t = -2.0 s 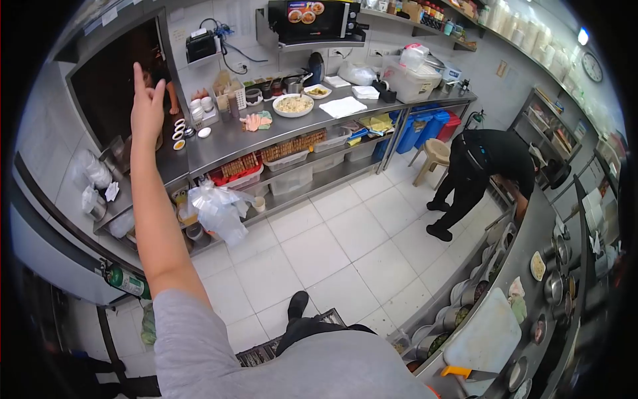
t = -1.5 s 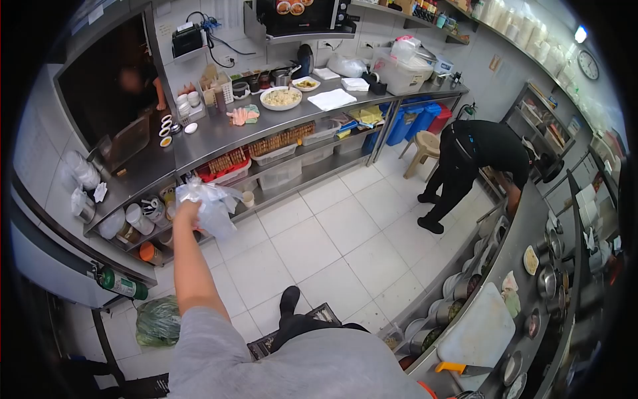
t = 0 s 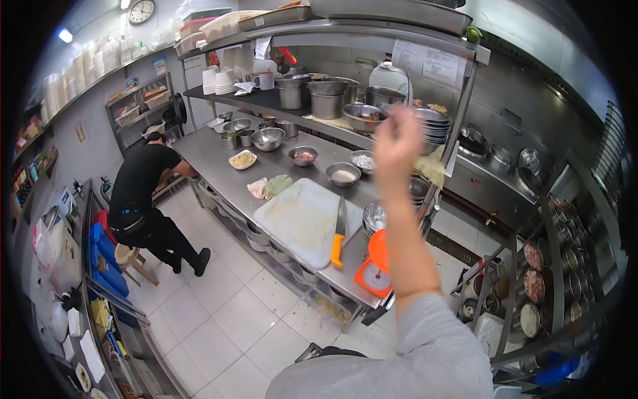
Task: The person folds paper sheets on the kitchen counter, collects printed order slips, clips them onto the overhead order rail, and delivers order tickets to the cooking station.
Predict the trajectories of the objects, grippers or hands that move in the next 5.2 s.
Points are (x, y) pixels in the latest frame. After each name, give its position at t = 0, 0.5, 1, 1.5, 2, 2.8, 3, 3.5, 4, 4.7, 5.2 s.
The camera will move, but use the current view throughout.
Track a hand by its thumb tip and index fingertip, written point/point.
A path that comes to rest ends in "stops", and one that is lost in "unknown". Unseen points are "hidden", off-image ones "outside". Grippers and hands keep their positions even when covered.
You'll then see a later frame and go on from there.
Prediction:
white paper napkin: hidden hidden hidden hidden hidden hidden hidden hidden (67, 323) (63, 343) (75, 347)
left hand: (249, 392)/(252, 393) outside outside outside (100, 396)/(100, 397) (88, 356)/(85, 356) (91, 358)/(87, 357) (86, 356)/(84, 357) (83, 353)/(82, 354) unknown
right hand: (385, 124)/(393, 113) (348, 353)/(347, 350) (182, 341)/(183, 340) (142, 398)/outside (75, 343)/(74, 341) (72, 332)/(72, 331) (72, 329)/(73, 330) (73, 329)/(72, 327) (70, 324)/(71, 325) (67, 339)/(63, 341) (73, 348)/(73, 349)

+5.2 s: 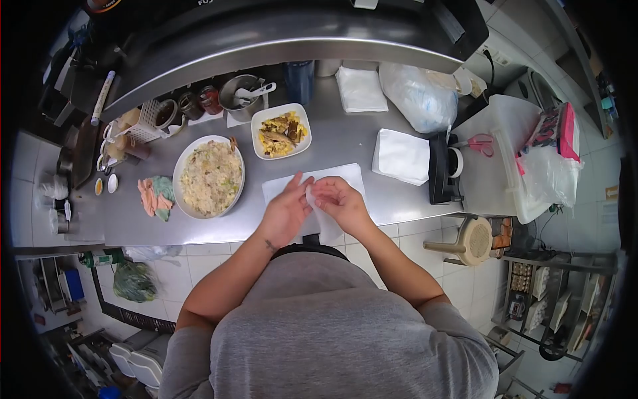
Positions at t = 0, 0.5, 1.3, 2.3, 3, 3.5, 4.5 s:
white paper napkin: (321, 207) (317, 200) (319, 199) (303, 209) (320, 205) (339, 226) (315, 207)
left hand: (298, 185)/(303, 173) (292, 203)/(303, 209) (308, 214)/(306, 217) (275, 182)/(313, 192) (308, 183)/(319, 182) (332, 197)/(359, 179) (272, 193)/(266, 195)
right hand: (319, 199)/(321, 188) (309, 223)/(317, 213) (313, 210)/(314, 215) (326, 235)/(327, 231) (353, 232)/(353, 223) (348, 198)/(346, 155) (356, 179)/(358, 184)

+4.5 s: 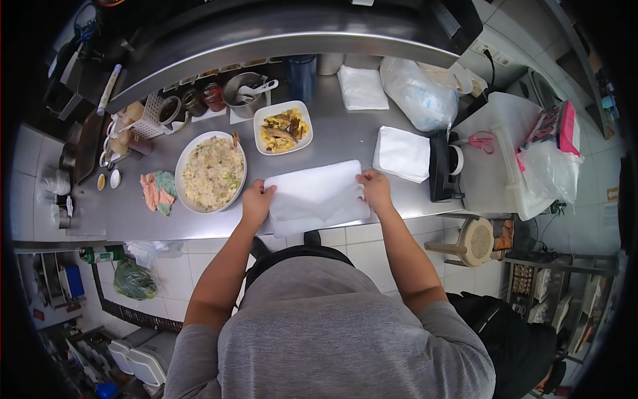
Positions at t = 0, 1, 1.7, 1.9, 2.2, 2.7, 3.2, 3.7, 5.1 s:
white paper napkin: (402, 154) (402, 154) (402, 154) (402, 154) (406, 153) (344, 172) (336, 183) (324, 182) (320, 196)
left hand: (273, 188)/(267, 190) (285, 195)/(288, 187) (300, 208)/(286, 186) (323, 220)/(324, 189) (321, 222)/(324, 190) (309, 165)/(330, 166) (300, 166)/(333, 179) (291, 162)/(332, 173) (289, 196)/(290, 190)
right hand: (357, 176)/(359, 180) (360, 176)/(364, 177) (342, 189)/(352, 168) (372, 150)/(384, 144) (384, 149)/(388, 149) (350, 175)/(347, 177) (325, 192)/(325, 191) (323, 219)/(325, 208) (340, 204)/(356, 174)

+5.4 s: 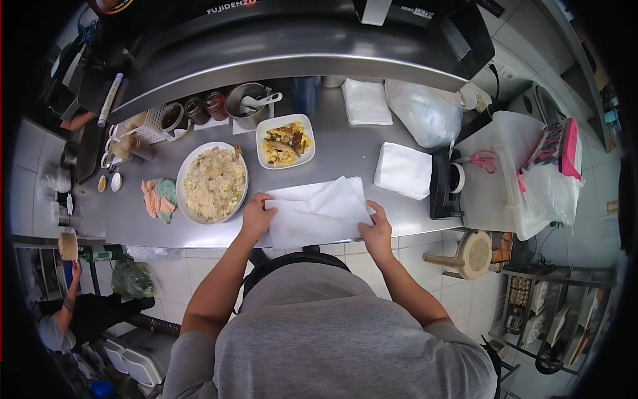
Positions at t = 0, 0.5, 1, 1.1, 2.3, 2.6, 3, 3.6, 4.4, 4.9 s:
bamboo steamer with large dumplings: (65, 245) (65, 245) (65, 245) (65, 245) (65, 245) (65, 245) (65, 245) (84, 229) (100, 222) (100, 222)
white round plate: (77, 246) (77, 246) (77, 246) (77, 246) (77, 246) (77, 246) (56, 218) (79, 237) (116, 225) (116, 225)
left hand: (274, 210)/(269, 201) (276, 202)/(271, 194) (261, 217)/(255, 196) (244, 222)/(237, 203) (100, 247)/(95, 242) (87, 238)/(87, 239) (87, 229)/(87, 227) (99, 239)/(98, 233) (103, 221)/(103, 214) unknown
right hand: (363, 225)/(370, 203) (365, 228)/(366, 215) (354, 219)/(357, 208) (334, 214)/(334, 204) (131, 156)/(136, 140) (126, 156)/(135, 141) (125, 188)/(126, 179) (84, 216)/(92, 213) (126, 197)/(132, 187) (80, 185)/(81, 169)

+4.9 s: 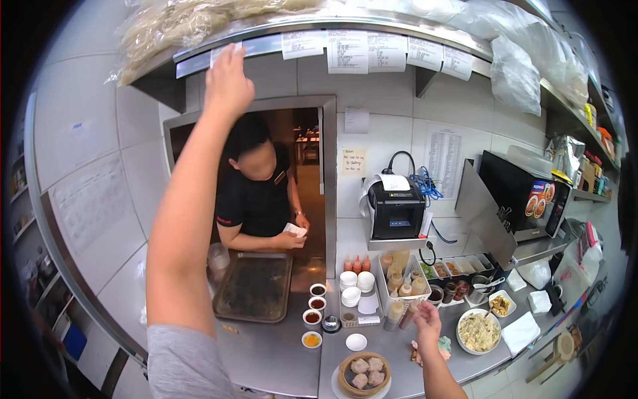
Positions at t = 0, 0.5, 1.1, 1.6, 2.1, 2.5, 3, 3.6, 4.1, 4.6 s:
bamboo steamer with large dumplings: (366, 374) (366, 374) (366, 374) (366, 374) (366, 374) (366, 374) (366, 374) (351, 359) (329, 358) (363, 373)
squeeze bottle of reddish-brown sauce: (410, 315) (410, 315) (410, 315) (410, 315) (410, 315) (411, 311) (404, 354) (415, 339) (395, 357) (408, 319)
short printed order slip: (225, 55) (202, 68) (202, 68) (202, 68) hidden hidden hidden hidden hidden hidden
long printed order slip: (347, 52) (347, 52) (347, 52) (257, 56) hidden hidden hidden hidden hidden hidden
long printed order slip: (387, 52) (387, 52) (387, 52) (285, 58) hidden hidden hidden hidden hidden hidden
left hand: (240, 75)/(242, 48) (256, 57)/(269, 28) (264, 55)/(280, 26) (252, 72)/(271, 45) (299, 258)/(318, 235) (333, 385)/(333, 372) (335, 368)/(331, 361) (330, 358)/(326, 354) (307, 358)/(303, 354) (347, 371)/(342, 368)
right hand: (416, 318)/(424, 303) (440, 352)/(451, 342) (424, 341)/(434, 330) (423, 355)/(433, 344) (415, 347)/(431, 338) (405, 313)/(415, 303) (393, 364)/(383, 361) (412, 346)/(403, 339) (391, 363)/(382, 362) (405, 325)/(414, 308)

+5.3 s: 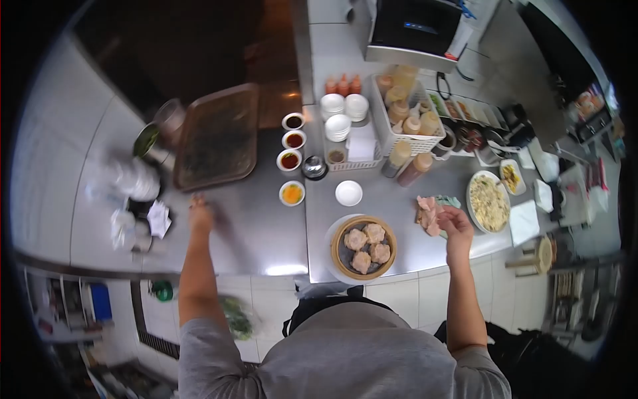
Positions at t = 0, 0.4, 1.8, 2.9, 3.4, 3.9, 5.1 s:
bamboo steamer with large dumplings: (365, 247) (365, 247) (269, 203) (207, 124) stops
bamboo steamer with small dumplings: hidden hidden (291, 215) (218, 142) stops
white round plate: (357, 249) (357, 249) (285, 206) (220, 141) stops
wooden clothespin: (196, 203) (282, 189) (324, 186) (241, 116) stops
white printed order ticket: (361, 144) (361, 144) (361, 144) (337, 125) (268, 159) (246, 187) (306, 178)
left hand: (207, 207)/(200, 194) (277, 188)/(280, 182) (242, 204)/(246, 196) (197, 149)/(200, 144) (261, 164)/(264, 150) (243, 188)/(232, 161) (310, 187)/(306, 182)
right hand: (443, 219)/(444, 208) (334, 224)/(339, 197) (351, 200)/(353, 198) (331, 143)/(330, 141) (345, 139)/(355, 134) (358, 143)/(362, 137) (355, 151)/(355, 144)

